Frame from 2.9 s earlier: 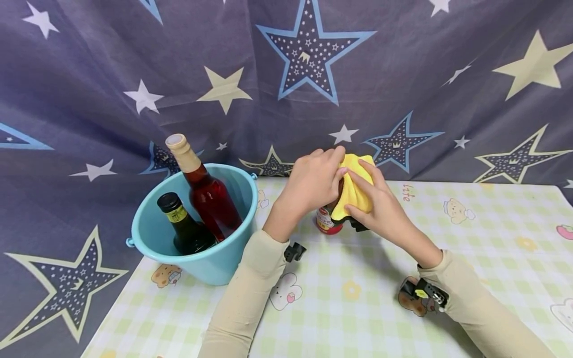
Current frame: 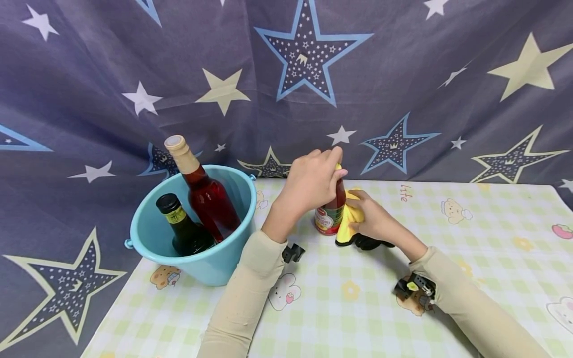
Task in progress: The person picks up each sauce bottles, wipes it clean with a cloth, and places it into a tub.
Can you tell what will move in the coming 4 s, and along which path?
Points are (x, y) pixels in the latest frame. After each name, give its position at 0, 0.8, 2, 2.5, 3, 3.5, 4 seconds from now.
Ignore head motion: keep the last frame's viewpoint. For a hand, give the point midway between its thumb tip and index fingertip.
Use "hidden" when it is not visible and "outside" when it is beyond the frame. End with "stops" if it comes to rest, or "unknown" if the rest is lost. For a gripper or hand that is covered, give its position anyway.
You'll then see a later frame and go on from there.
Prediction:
yellow and black cloth: (353, 219) (369, 172) (350, 187) (352, 194) (352, 201) (349, 212) (349, 212)
right hand: (338, 211) (357, 168) (337, 187) (339, 193) (339, 198) (337, 206) (336, 207)

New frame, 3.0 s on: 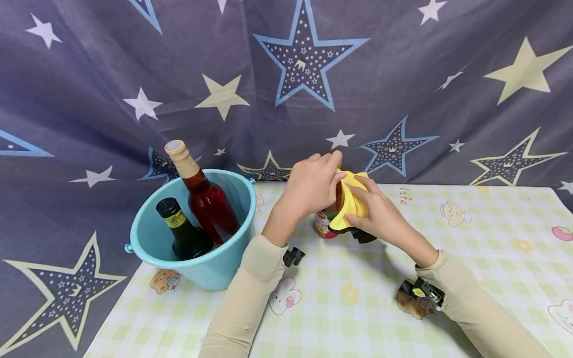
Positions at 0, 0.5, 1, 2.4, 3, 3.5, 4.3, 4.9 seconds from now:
red sauce bottle with yellow cap: (329, 212) (330, 212) (331, 211) (331, 211) (331, 211) (329, 212) (325, 220) (324, 223)
yellow and black cloth: (351, 204) (349, 215) (349, 215) (347, 225) (347, 224) (358, 193) (348, 185) (346, 191)
right hand: (338, 201) (336, 209) (335, 210) (335, 218) (335, 217) (347, 190) (335, 187) (333, 192)

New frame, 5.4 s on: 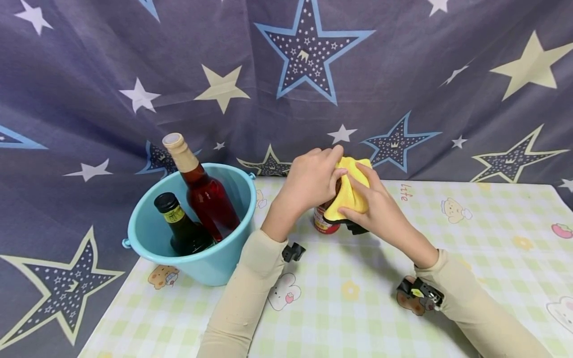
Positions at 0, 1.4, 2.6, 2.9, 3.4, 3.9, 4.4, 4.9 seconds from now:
red sauce bottle with yellow cap: (324, 215) (328, 208) (331, 206) (331, 206) (331, 206) (330, 207) (330, 209) (327, 218)
yellow and black cloth: (350, 193) (349, 203) (346, 218) (346, 220) (347, 220) (355, 207) (364, 177) (350, 186)
right hand: (336, 192) (338, 198) (333, 213) (333, 215) (335, 215) (345, 200) (353, 171) (337, 185)

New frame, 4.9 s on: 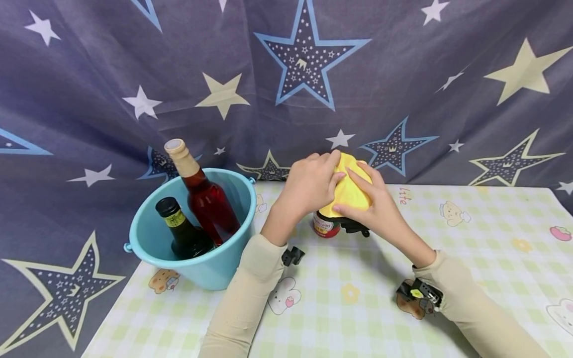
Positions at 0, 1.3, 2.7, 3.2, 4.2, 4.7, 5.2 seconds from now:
red sauce bottle with yellow cap: (326, 222) (326, 214) (328, 212) (326, 215) (328, 211) (328, 207) (329, 214)
yellow and black cloth: (348, 190) (349, 202) (344, 222) stops
right hand: (335, 189) (334, 200) (329, 220) stops

